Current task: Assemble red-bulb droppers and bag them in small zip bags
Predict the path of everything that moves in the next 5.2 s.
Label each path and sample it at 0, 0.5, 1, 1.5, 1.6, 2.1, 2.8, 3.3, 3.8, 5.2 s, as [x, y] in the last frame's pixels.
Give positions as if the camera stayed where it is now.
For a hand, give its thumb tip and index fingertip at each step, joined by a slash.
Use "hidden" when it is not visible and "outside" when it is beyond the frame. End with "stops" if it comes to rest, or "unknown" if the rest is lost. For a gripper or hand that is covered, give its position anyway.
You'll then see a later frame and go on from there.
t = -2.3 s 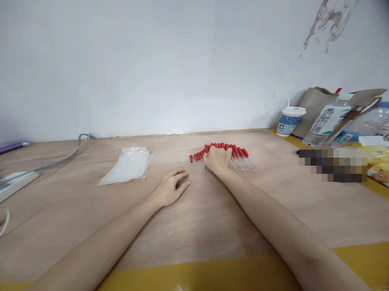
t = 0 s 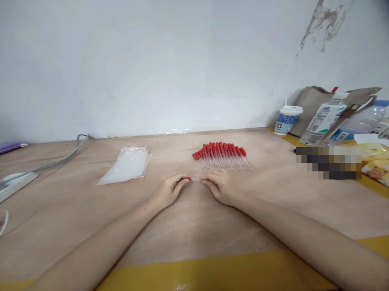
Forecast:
red rubber dropper bulb: [187, 179] [189, 185] [189, 182] [188, 187] [189, 187] [182, 168] [195, 149] [199, 153] [198, 153] hidden
clear glass dropper tube: [199, 179] [201, 183] [204, 179] [203, 185] [203, 185] [191, 186] [200, 160] [203, 164] [202, 164] hidden
small clear zip bag: [126, 166] [126, 166] [126, 166] [126, 166] [126, 166] [126, 166] [126, 166] [126, 166] [126, 165] [199, 192]
left hand: [187, 180]/[191, 179] [191, 186]/[193, 185] [192, 187]/[194, 181] [193, 190]/[194, 185] [193, 190]/[195, 185] [186, 169]/[178, 166] [201, 149]/[195, 146] [199, 146]/[197, 146] [144, 164]/[129, 158] [182, 204]/[192, 189]
right hand: [206, 181]/[201, 180] [204, 182]/[199, 185] [209, 179]/[206, 180] [207, 184]/[205, 187] [206, 185]/[204, 187] [197, 198]/[194, 193] [208, 203]/[198, 191] [208, 202]/[198, 191] [208, 202]/[198, 191] [215, 187]/[213, 189]

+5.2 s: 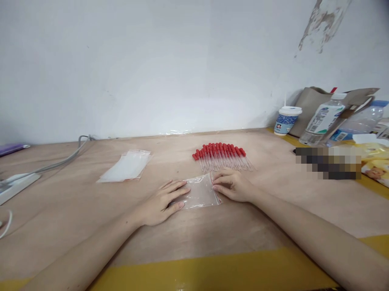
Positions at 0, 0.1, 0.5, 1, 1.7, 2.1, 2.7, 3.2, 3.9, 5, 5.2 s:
red-bulb glass dropper: hidden hidden hidden hidden [208, 150] [236, 168] [219, 185] [208, 194] [207, 199] [204, 202] [204, 202]
right hand: [215, 187]/[213, 189] [214, 191]/[212, 193] [225, 220]/[206, 197] [219, 168]/[220, 174] [204, 140]/[205, 141] [242, 150]/[243, 152] [229, 183]/[232, 178] [222, 193]/[225, 191] [224, 199]/[224, 198] [213, 145]/[212, 144] [210, 143]/[210, 145]

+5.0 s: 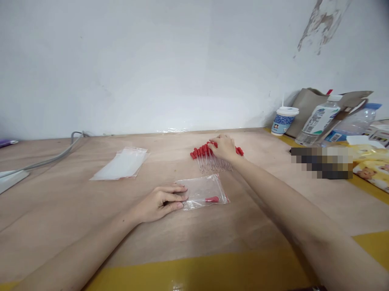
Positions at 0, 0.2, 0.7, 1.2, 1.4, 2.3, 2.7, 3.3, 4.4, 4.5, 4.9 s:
red-bulb glass dropper: [212, 151] [211, 150] [218, 145] [224, 178] [214, 187] [203, 192] [201, 195] [201, 195] [202, 200] stops
left hand: [181, 206]/[190, 198] [181, 206]/[190, 198] [181, 207]/[190, 195] [181, 206]/[190, 191] [181, 205]/[190, 189] [181, 206]/[192, 191] [182, 206]/[192, 191] [182, 207]/[192, 195] [181, 207]/[191, 195] [181, 209]/[191, 197] [181, 214]/[191, 199]
right hand: [211, 144]/[210, 143] [208, 142]/[208, 144] [222, 132]/[223, 132] [236, 169]/[237, 169] [228, 187]/[228, 184] [219, 188]/[218, 189] [219, 193]/[219, 194] [220, 189]/[215, 193] [208, 151]/[208, 150] [204, 149]/[205, 147] [206, 147]/[206, 145]

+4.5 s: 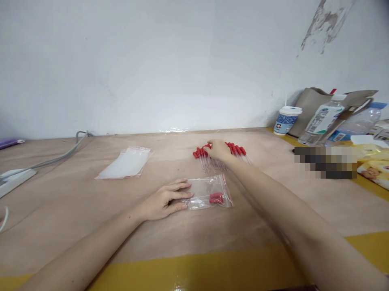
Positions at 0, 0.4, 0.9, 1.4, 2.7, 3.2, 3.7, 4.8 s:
red-bulb glass dropper: [211, 154] [211, 152] [240, 170] [219, 189] [205, 196] stops
red-bulb glass dropper: hidden hidden hidden hidden hidden [221, 154] [216, 148] [225, 177]
right hand: [207, 148]/[208, 147] [208, 146]/[208, 145] [248, 151]/[251, 153] [232, 189]/[233, 185] [223, 188]/[223, 194] [221, 147]/[220, 146] [213, 140]/[213, 140] [238, 169]/[239, 170]

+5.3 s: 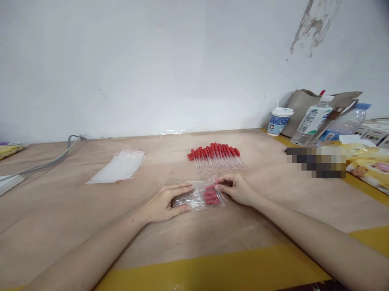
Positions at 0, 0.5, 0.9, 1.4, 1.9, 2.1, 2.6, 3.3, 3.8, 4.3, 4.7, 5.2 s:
small clear zip bag: [199, 194] [200, 194] [200, 195] [200, 196] [200, 195] [199, 194] [199, 194] [198, 194] [195, 200] [174, 195] [170, 168] [165, 163]
red-bulb glass dropper: [201, 204] [201, 204] [201, 204] [201, 204] [201, 204] [201, 204] [201, 204] [201, 204] [193, 209] hidden hidden hidden
red-bulb glass dropper: [200, 199] [200, 199] [200, 199] [200, 199] [200, 199] [200, 199] [200, 199] [200, 199] [193, 204] hidden hidden hidden
red-bulb glass dropper: [202, 189] [197, 192] [197, 192] [197, 192] [197, 192] [197, 192] [197, 192] [197, 192] [193, 195] hidden hidden hidden
red-bulb glass dropper: hidden hidden [215, 153] [216, 151] [226, 172] [218, 179] [209, 183] [197, 187] [193, 191] hidden hidden hidden
left hand: [189, 209]/[196, 188] [188, 209]/[196, 190] [188, 209]/[196, 191] [188, 209]/[196, 191] [188, 208]/[195, 189] [188, 208]/[195, 187] [188, 207]/[195, 186] [188, 207]/[195, 186] [177, 203]/[190, 192] [183, 209]/[182, 186] [173, 176]/[177, 169] [134, 161]/[126, 158]
right hand: [216, 186]/[214, 186] [221, 174]/[219, 177] [213, 145]/[213, 143] [216, 140]/[215, 139] [236, 163]/[239, 163] [226, 174]/[229, 172] [217, 181]/[220, 180] [212, 185]/[210, 185] [216, 195]/[216, 189] [218, 189]/[220, 190] [218, 190]/[220, 192] [218, 190]/[219, 194]

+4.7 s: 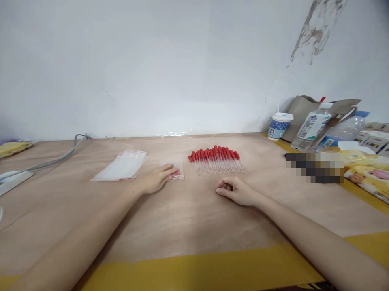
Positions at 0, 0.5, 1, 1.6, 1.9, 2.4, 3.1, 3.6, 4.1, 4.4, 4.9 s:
small clear zip bag: [121, 166] [121, 166] [129, 156] [198, 198] [197, 198] [201, 196] [200, 193] [199, 196] [198, 195] [199, 195] [202, 195]
red-bulb glass dropper: hidden hidden hidden [216, 157] [217, 154] [232, 171] [213, 190] [208, 196] [202, 201] [199, 201] [200, 204]
left hand: [173, 177]/[178, 170] [137, 161]/[129, 157] [135, 158]/[135, 155] [191, 208]/[198, 190] [190, 203]/[197, 193] [191, 210]/[200, 192] [193, 207]/[198, 187] [190, 208]/[197, 191] [189, 211]/[197, 190] [189, 210]/[196, 194] [188, 206]/[188, 203]
right hand: [216, 192]/[218, 193] [216, 192]/[218, 195] [219, 184]/[219, 186] [214, 152]/[216, 152] [216, 148]/[218, 151] [232, 165]/[239, 159] [225, 191]/[228, 186] [222, 198]/[223, 193] [218, 202]/[216, 205] [216, 198]/[221, 202] [221, 165]/[222, 165]

